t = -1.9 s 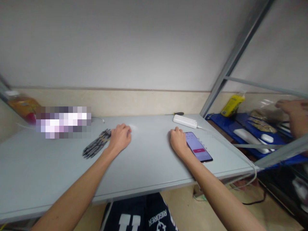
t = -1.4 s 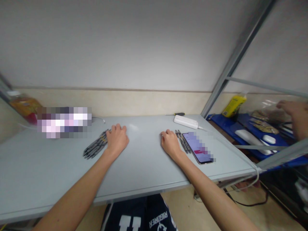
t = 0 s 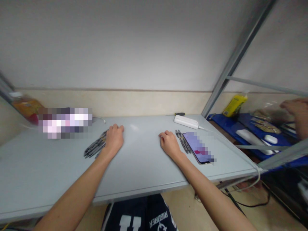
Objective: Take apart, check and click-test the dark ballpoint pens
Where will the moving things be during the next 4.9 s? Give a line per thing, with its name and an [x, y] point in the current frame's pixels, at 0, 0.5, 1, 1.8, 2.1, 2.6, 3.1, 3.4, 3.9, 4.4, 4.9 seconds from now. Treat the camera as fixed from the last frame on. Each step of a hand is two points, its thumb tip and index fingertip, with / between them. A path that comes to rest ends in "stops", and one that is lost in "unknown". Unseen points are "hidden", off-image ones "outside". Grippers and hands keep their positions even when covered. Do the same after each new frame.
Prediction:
dark ballpoint pen: hidden hidden hidden hidden hidden [142, 138] [145, 141] [148, 137] [151, 132] [150, 135] [148, 142]
left hand: [117, 135]/[123, 131] [116, 133]/[121, 131] [124, 135]/[129, 133] [123, 132]/[127, 131] [123, 131]/[127, 130] [147, 140]/[145, 131] [151, 147]/[150, 135] [145, 142]/[145, 139] [140, 134]/[140, 133] [146, 138]/[147, 135] [141, 140]/[142, 142]
right hand: [163, 138]/[159, 136] [163, 137]/[159, 136] [163, 138]/[159, 136] [163, 138]/[159, 136] [163, 138]/[159, 136] [153, 143]/[149, 135] [150, 146]/[148, 145] [159, 135]/[158, 137] [166, 130]/[164, 135] [157, 138]/[157, 139] [149, 143]/[151, 145]

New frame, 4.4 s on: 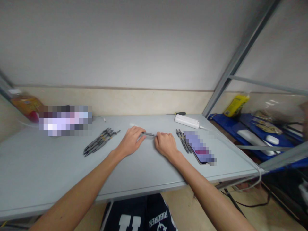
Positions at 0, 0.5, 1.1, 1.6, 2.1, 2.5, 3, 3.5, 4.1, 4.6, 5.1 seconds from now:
dark ballpoint pen: [151, 134] [148, 141] [148, 135] [149, 136] [150, 135] [151, 133] [152, 133] [151, 131] [152, 130] [149, 130] [150, 128]
left hand: [146, 137]/[147, 134] [141, 139]/[142, 141] [143, 137]/[143, 135] [142, 134]/[143, 136] [144, 134]/[145, 133] [143, 133]/[142, 133] [141, 131]/[137, 132] [140, 129]/[136, 131] [140, 129]/[138, 129] [135, 125]/[133, 135] [133, 124]/[131, 134]
right hand: [157, 137]/[158, 138] [149, 142]/[151, 144] [149, 137]/[152, 135] [151, 137]/[151, 138] [154, 137]/[153, 136] [155, 134]/[156, 133] [160, 129]/[159, 132] [160, 129]/[159, 135] [159, 132]/[159, 129] [160, 132]/[159, 129] [168, 127]/[167, 126]

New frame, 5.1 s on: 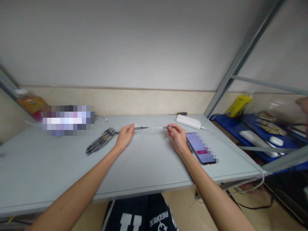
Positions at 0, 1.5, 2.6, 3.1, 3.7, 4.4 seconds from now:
left hand: [135, 124]/[133, 134] [138, 126]/[135, 136] [142, 130]/[139, 130] stops
right hand: [169, 128]/[168, 126] [161, 133]/[160, 129] [160, 131]/[160, 139] [160, 132]/[159, 136] [162, 130]/[161, 141] [161, 132]/[160, 136]

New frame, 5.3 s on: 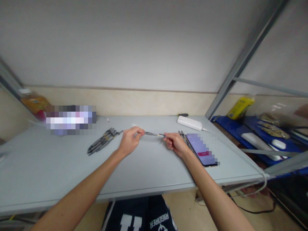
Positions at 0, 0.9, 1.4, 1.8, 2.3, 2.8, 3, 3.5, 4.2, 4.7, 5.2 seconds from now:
dark ballpoint pen: [155, 134] [158, 134] [167, 134] [170, 132] [172, 133] [175, 130] [174, 132] [174, 134] [169, 134] [171, 134] hidden
left hand: [143, 133]/[143, 135] [145, 139]/[150, 140] [153, 146]/[157, 138] [138, 132]/[140, 134] [137, 135]/[139, 135] [137, 135]/[138, 136] [137, 135]/[138, 136] [137, 135]/[137, 134] [124, 134]/[127, 131] stops
right hand: [164, 134]/[165, 140] [167, 129]/[168, 134] [174, 119]/[171, 121] [173, 115]/[174, 122] [175, 113]/[177, 121] [180, 109]/[179, 120] [178, 112]/[180, 120] [176, 113]/[169, 119] [169, 135]/[170, 136] [173, 137]/[172, 136] [178, 137]/[175, 137]

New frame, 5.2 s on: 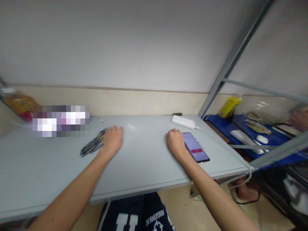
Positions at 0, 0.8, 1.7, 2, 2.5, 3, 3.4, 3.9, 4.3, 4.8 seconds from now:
dark ballpoint pen: hidden hidden [142, 143] [146, 136] [148, 132] [149, 137] [144, 143] [145, 146] [144, 146] [143, 143]
left hand: [118, 133]/[121, 132] [115, 134]/[120, 131] [145, 144]/[142, 140] [141, 136]/[141, 136] [139, 132]/[136, 131] [142, 138]/[143, 132] [137, 133]/[136, 138] [142, 139]/[139, 142] [139, 143]/[140, 145] [138, 144]/[140, 146]
right hand: [173, 135]/[170, 136] [171, 135]/[168, 135] [145, 143]/[145, 143] [153, 136]/[152, 137] [156, 130]/[154, 134] [152, 138]/[150, 142] [144, 140]/[140, 147] [145, 149]/[142, 148] [142, 148]/[145, 154] [149, 144]/[147, 146]

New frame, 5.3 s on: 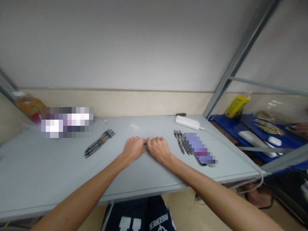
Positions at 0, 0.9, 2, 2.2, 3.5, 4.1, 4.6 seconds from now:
dark ballpoint pen: [145, 143] [146, 142] [148, 136] [149, 136] [150, 132] [151, 132] [150, 127]
left hand: [140, 144]/[142, 146] [144, 143]/[141, 147] [142, 133]/[141, 132] [142, 133]/[140, 133] [139, 131]/[137, 132] [139, 129]/[137, 134] [134, 125]/[133, 134]
right hand: [151, 143]/[150, 144] [151, 143]/[151, 144] [152, 138]/[153, 141] [152, 138]/[153, 140] [158, 133]/[156, 135] [158, 133]/[158, 131] [164, 130]/[163, 128]

